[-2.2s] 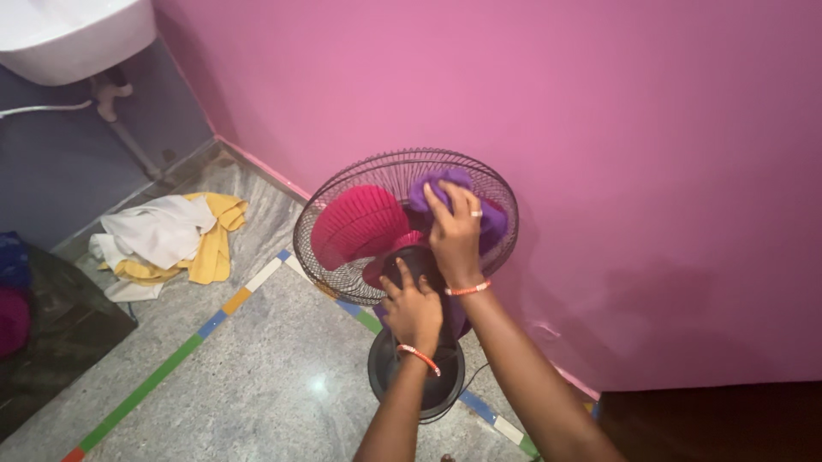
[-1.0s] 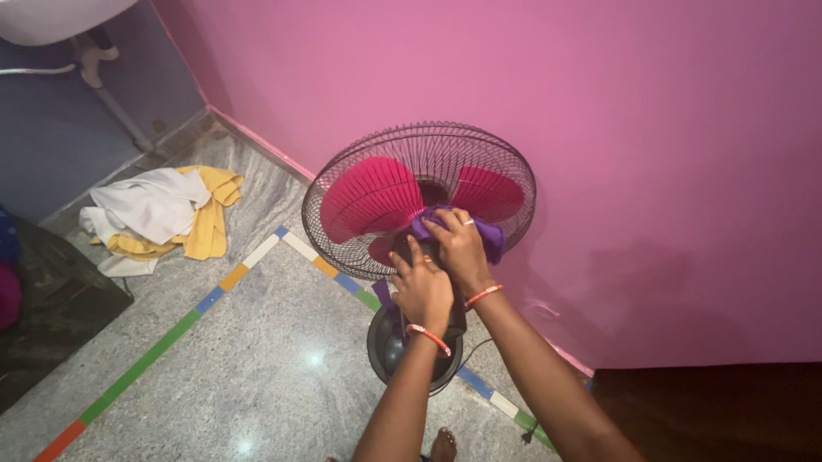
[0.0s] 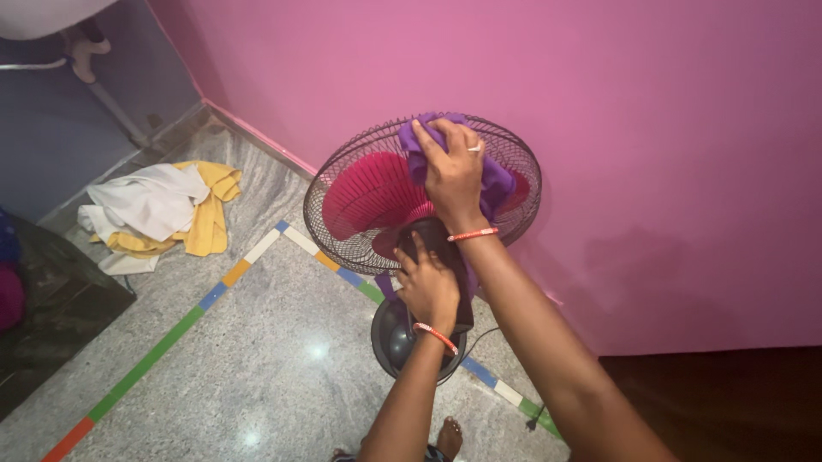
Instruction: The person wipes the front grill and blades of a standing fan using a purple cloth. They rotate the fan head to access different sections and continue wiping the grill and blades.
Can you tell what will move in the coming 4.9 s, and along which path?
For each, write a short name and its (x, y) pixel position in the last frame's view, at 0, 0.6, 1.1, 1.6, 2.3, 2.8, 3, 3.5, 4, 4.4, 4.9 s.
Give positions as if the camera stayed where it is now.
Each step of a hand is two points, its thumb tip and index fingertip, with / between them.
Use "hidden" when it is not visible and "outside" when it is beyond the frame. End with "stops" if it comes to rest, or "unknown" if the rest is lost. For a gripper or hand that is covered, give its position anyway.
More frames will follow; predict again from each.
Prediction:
purple cloth: (456, 160) (456, 229) (467, 268) (513, 217) (493, 225) (456, 235) (504, 221) (465, 229) (483, 221) (492, 216) (459, 226)
right hand: (431, 155)/(417, 129) (439, 237)/(421, 218) (473, 270)/(470, 255) (516, 221)/(530, 212) (493, 232)/(503, 217) (465, 241)/(467, 226) (512, 228)/(521, 215) (476, 234)/(486, 224) (461, 231)/(500, 216) (490, 230)/(516, 209) (471, 237)/(482, 227)

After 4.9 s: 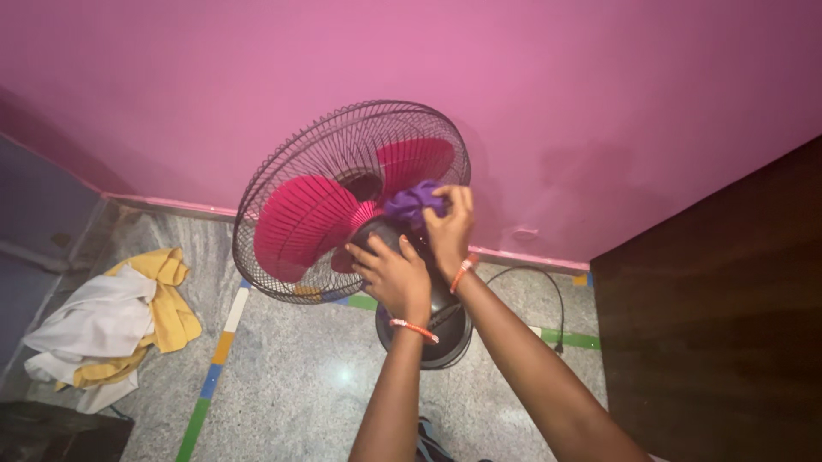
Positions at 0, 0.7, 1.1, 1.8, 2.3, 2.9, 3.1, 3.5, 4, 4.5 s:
purple cloth: (414, 204) (442, 165) (411, 208) (451, 184) (457, 185) (440, 215) (438, 216) (416, 217) (463, 204) (434, 220)
right hand: (429, 209)/(435, 195) (452, 166)/(457, 147) (422, 213)/(423, 197) (452, 184)/(459, 175) (473, 177)/(477, 169) (454, 209)/(459, 202) (447, 206)/(455, 203) (419, 228)/(426, 219) (483, 186)/(481, 176) (442, 221)/(449, 210)

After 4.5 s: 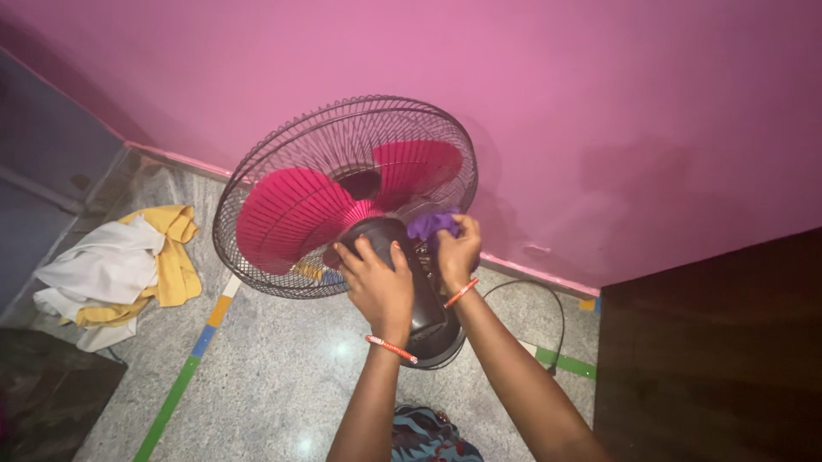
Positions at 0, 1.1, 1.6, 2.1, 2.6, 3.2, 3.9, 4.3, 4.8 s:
purple cloth: (433, 226) (471, 199) (461, 206) (419, 228) (444, 198) (414, 233) (440, 275) (458, 338) (325, 352)
black standing fan with pink blades: (363, 219) (363, 221) (363, 220) (364, 221) (359, 221) (360, 225) (360, 228) stops
left hand: (394, 243)/(361, 238) (395, 244)/(362, 239) (396, 243)/(362, 239) (396, 244)/(361, 239) (395, 243)/(360, 238) (387, 248)/(363, 241) (383, 251)/(364, 239) (416, 295)/(411, 270) (299, 336)/(285, 314)
right hand: (441, 228)/(450, 218) (479, 194)/(483, 180) (478, 194)/(482, 184) (424, 235)/(423, 222) (458, 201)/(459, 189) (399, 227)/(384, 212) (454, 280)/(447, 266) (458, 318)/(452, 305) (417, 240)/(419, 208)

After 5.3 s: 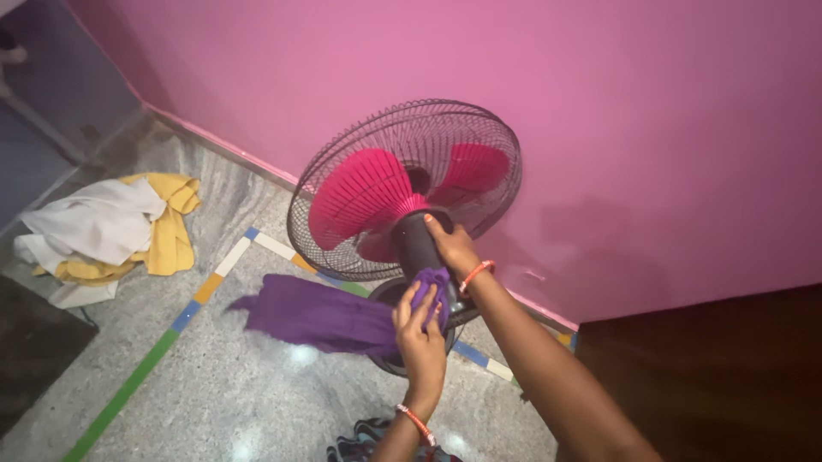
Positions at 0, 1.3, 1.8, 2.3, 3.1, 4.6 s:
purple cloth: (347, 314) (348, 250) (356, 245) (357, 248) (369, 248) (364, 255)
black standing fan with pink blades: (415, 214) (416, 203) (418, 202) (420, 198) stops
left hand: (437, 309)/(434, 287) (376, 240)/(372, 218) (388, 234)/(383, 208) (396, 234)/(394, 206) (415, 223)/(413, 198) (428, 211)/(429, 202)

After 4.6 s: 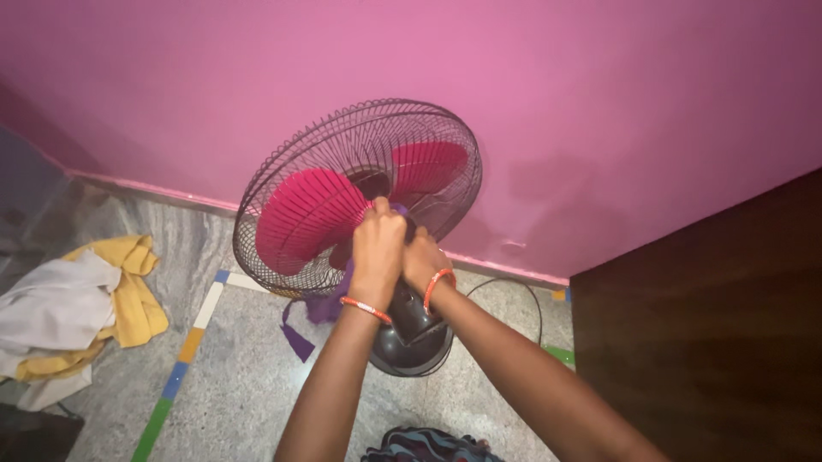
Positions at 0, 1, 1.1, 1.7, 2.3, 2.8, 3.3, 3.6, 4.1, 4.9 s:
purple cloth: (331, 293) (326, 284) (327, 291) (318, 312) (322, 304) (318, 315) (322, 318) (321, 315) (317, 315) (326, 312)
left hand: (387, 229)/(387, 220) (344, 271)/(326, 253) (358, 269)/(340, 246) (355, 267)/(343, 246) (357, 271)/(346, 256) (357, 277)/(343, 270) (362, 274)/(351, 270) (340, 297)/(329, 304) (335, 303)/(326, 308) (340, 295)/(319, 294)

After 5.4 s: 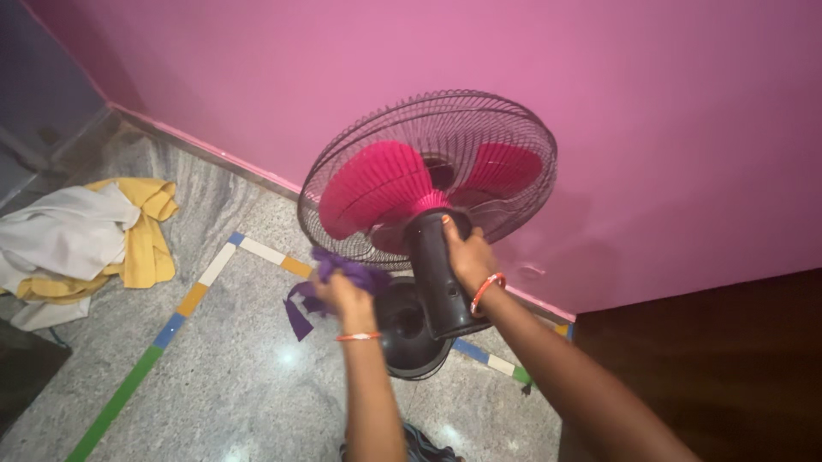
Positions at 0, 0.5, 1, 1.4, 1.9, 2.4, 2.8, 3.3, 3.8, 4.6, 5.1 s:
purple cloth: (339, 276) (330, 274) (319, 265) (333, 286) (334, 288) (329, 283) (305, 254) (302, 232) (335, 261) (318, 252) (302, 248)
left hand: (340, 263)/(328, 258) (316, 260)/(307, 251) (303, 248)/(292, 241) (340, 252)/(333, 250) (364, 251)/(359, 247) (355, 252)/(351, 249) (298, 222)/(290, 210) (307, 214)/(295, 191) (360, 245)/(348, 226) (340, 215)/(328, 202) (325, 189)/(320, 170)

